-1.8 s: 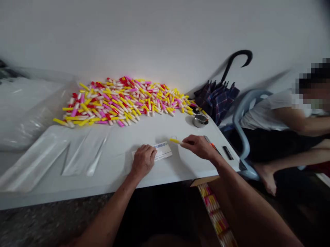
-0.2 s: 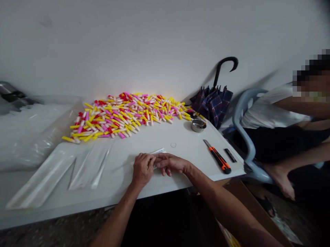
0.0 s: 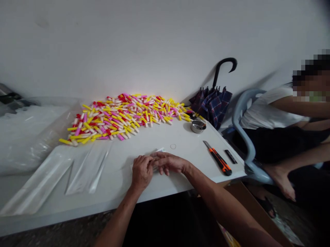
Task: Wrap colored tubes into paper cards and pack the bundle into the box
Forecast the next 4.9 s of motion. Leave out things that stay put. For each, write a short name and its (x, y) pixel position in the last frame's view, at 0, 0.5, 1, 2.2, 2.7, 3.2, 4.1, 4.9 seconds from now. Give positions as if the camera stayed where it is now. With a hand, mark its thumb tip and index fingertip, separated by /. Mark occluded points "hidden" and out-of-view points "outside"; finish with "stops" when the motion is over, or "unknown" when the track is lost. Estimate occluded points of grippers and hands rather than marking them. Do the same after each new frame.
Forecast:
yellow-capped tube: hidden (171, 121) (169, 140) hidden hidden hidden hidden hidden
pink-capped tube: hidden hidden hidden hidden (168, 120) (167, 137) hidden hidden
right hand: (155, 166)/(149, 160) (172, 124)/(174, 123) (172, 142)/(173, 143) (157, 169)/(153, 163) (165, 122)/(166, 122) (169, 139)/(170, 142) (160, 165)/(154, 159) (169, 119)/(170, 118)

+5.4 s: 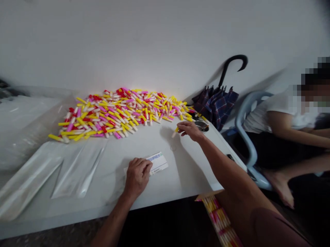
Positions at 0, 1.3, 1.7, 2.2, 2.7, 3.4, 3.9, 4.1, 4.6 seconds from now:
clear plastic sleeve: (121, 175) (118, 177) (118, 177) (118, 178) (118, 179) (118, 179) stops
yellow-capped tube: (176, 132) (154, 163) (155, 163) (153, 166) (154, 167) hidden hidden hidden hidden
right hand: (177, 126)/(176, 127) (159, 165)/(158, 166) (162, 164)/(159, 163) (159, 169)/(158, 166) (161, 168)/(160, 167) (159, 179)/(154, 165) (158, 177)/(153, 157) stops

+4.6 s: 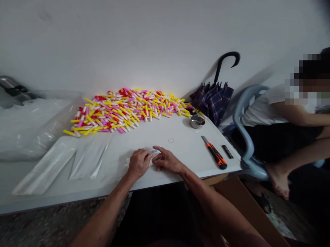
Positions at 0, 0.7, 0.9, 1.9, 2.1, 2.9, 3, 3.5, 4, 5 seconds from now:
clear plastic sleeve: (124, 166) (124, 168) (125, 169) (120, 174) (121, 174) (120, 176) (120, 175) (122, 171) (121, 174) (122, 177)
yellow-capped tube: hidden hidden hidden (167, 134) (161, 148) (153, 157) (152, 157) hidden hidden hidden
right hand: (155, 163)/(152, 148) (153, 161)/(151, 145) (153, 162)/(148, 148) (169, 134)/(171, 136) (165, 149)/(166, 150) (157, 158)/(153, 152) (157, 160)/(154, 154) (156, 160)/(155, 149) (156, 165)/(154, 151) (159, 150)/(162, 157)

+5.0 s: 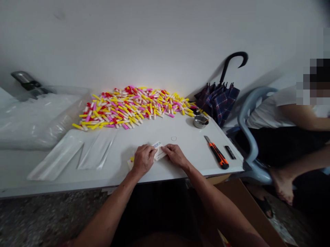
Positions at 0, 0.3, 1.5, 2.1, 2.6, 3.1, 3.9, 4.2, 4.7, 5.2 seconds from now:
white printed paper card: (156, 153) (154, 153) (154, 151) (153, 152) (154, 153) (153, 153) (145, 158) (145, 158) (151, 155) (152, 155)
clear plastic sleeve: (126, 169) (124, 169) (125, 166) (124, 168) (124, 169) (124, 170) (136, 163) stops
pink-capped tube: hidden hidden (171, 114) (163, 147) (161, 149) (174, 136) (169, 148) (163, 149) (157, 150) (156, 152)
left hand: (155, 149)/(155, 152) (155, 149)/(155, 151) (154, 151)/(155, 152) (154, 150)/(154, 153) (154, 149)/(155, 151) (154, 149)/(154, 152) (128, 132)/(134, 135) (144, 144)/(144, 145) (153, 150)/(154, 152) (154, 151)/(154, 154)
right hand: (162, 146)/(164, 154) (159, 148)/(162, 155) (171, 115)/(172, 117) (169, 147)/(170, 150) (165, 151)/(164, 152) (174, 134)/(173, 131) (170, 148)/(171, 150) (165, 150)/(165, 153) (164, 152)/(161, 151) (163, 154)/(161, 150)

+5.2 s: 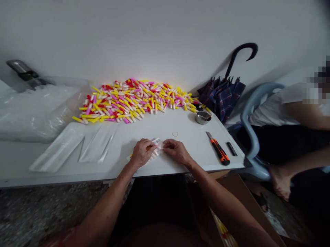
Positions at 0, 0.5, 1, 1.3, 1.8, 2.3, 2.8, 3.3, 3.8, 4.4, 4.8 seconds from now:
clear plastic sleeve: (138, 158) (138, 160) (138, 162) (137, 162) (124, 167) (124, 166) (124, 161) (123, 162) (121, 166) stops
red-capped tube: hidden hidden hidden hidden hidden hidden hidden hidden hidden (157, 111) (168, 127)
left hand: (156, 146)/(155, 149) (157, 148)/(156, 150) (157, 149)/(156, 151) (156, 150)/(156, 152) (155, 151)/(154, 154) stops
right hand: (164, 150)/(163, 145) (165, 153)/(164, 152) (164, 160)/(162, 150) (162, 158)/(162, 147) (161, 160)/(157, 146) (171, 131)/(169, 129) (173, 104)/(177, 99) (179, 99)/(179, 102) (160, 118)/(161, 115) (153, 109)/(154, 111) (172, 125)/(172, 124)

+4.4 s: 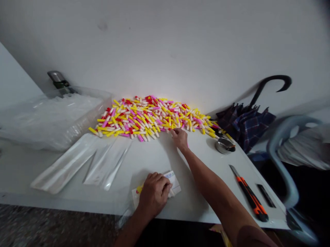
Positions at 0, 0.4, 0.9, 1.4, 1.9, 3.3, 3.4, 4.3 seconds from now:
white printed paper card: (169, 185) (170, 187) (170, 187) (168, 188) (167, 186) (174, 187) (174, 186) (175, 191)
clear plastic sleeve: (129, 205) (131, 203) (132, 203) (132, 203) (131, 203) (138, 201) stops
yellow-capped tube: (140, 190) (140, 190) (140, 191) (140, 192) (139, 193) (145, 193) (145, 193) (142, 198)
red-capped tube: (174, 132) (187, 155) (180, 180) (176, 181) (172, 182) (177, 185) stops
left hand: (169, 183)/(168, 188) (170, 183)/(168, 187) (170, 184)/(168, 186) (170, 184)/(168, 186) (171, 183)/(169, 184) (177, 187)/(176, 189) (178, 188)/(177, 190) (179, 184)/(172, 169)
right hand: (171, 130)/(171, 131) (193, 154)/(192, 151) (179, 174)/(178, 168) (183, 190)/(180, 189) (180, 187)/(178, 188) (185, 191)/(180, 192) stops

